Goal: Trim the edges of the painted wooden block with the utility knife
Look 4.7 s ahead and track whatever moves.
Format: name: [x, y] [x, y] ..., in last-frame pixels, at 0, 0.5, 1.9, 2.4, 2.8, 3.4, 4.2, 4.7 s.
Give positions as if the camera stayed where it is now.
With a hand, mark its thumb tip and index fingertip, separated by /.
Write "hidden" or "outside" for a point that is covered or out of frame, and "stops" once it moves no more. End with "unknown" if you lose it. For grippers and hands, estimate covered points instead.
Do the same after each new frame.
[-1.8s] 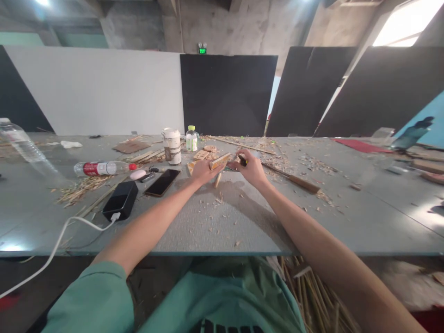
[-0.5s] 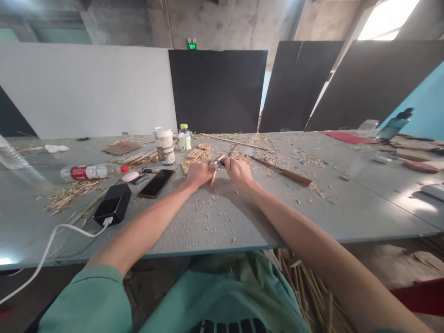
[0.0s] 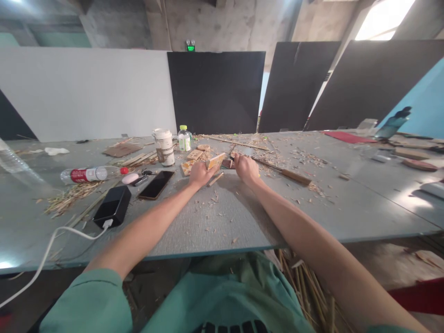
yellow and black utility knife: [232, 157] [232, 157] [225, 158] [235, 158] [224, 166] [225, 164] [227, 165] [236, 160]
right hand: [233, 162]/[237, 162] [229, 160]/[230, 155] [226, 158]/[229, 162] [235, 164]/[239, 161] [222, 168]/[228, 170] [227, 168]/[231, 165] [229, 159]/[230, 169] [238, 166]/[242, 162]

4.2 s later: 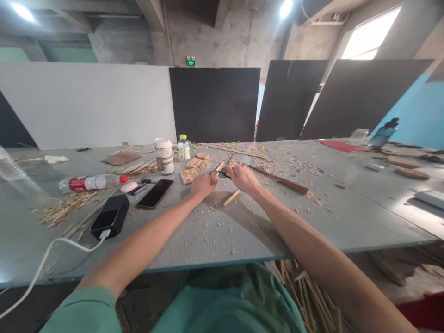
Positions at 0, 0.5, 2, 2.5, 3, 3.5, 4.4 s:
yellow and black utility knife: [225, 174] [234, 168] [227, 172] [247, 163] [223, 173] stops
right hand: [227, 168]/[229, 177] [236, 174]/[240, 171] [230, 165]/[234, 178] [249, 162]/[252, 171] [226, 166]/[229, 180] stops

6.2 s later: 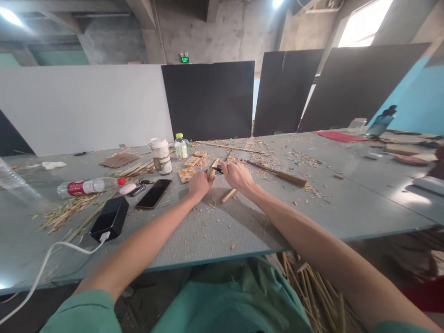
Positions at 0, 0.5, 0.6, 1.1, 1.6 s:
right hand: [222, 164]/[227, 178] [226, 171]/[231, 169] [226, 171]/[232, 169] [227, 172]/[232, 172] [225, 169]/[232, 168]

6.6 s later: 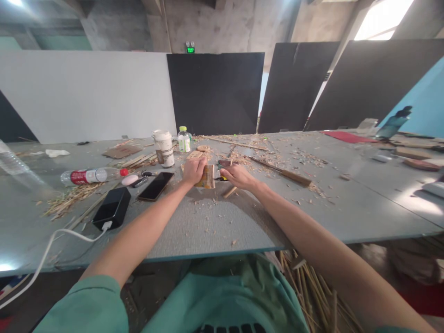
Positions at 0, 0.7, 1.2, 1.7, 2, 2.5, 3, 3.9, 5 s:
painted wooden block: [207, 177] [205, 185] stops
yellow and black utility knife: [222, 179] [221, 182] [218, 184] [217, 186] [216, 188] [215, 189] [217, 188] [216, 186] [214, 188]
right hand: [220, 170]/[227, 180] [217, 172]/[226, 183] [215, 172]/[224, 183] [216, 183]/[222, 182] [215, 186]/[222, 183] [217, 189]/[217, 182] [218, 188]/[221, 183] [215, 177]/[222, 185] [214, 179]/[221, 186]

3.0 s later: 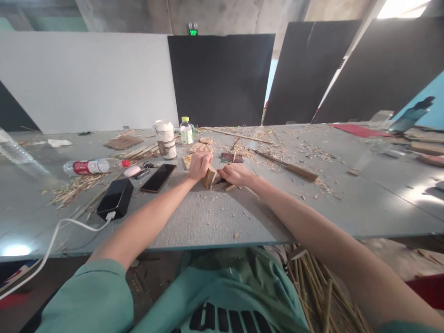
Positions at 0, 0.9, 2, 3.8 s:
right hand: [221, 180]/[224, 175] [218, 169]/[224, 177] [217, 171]/[223, 178] unknown

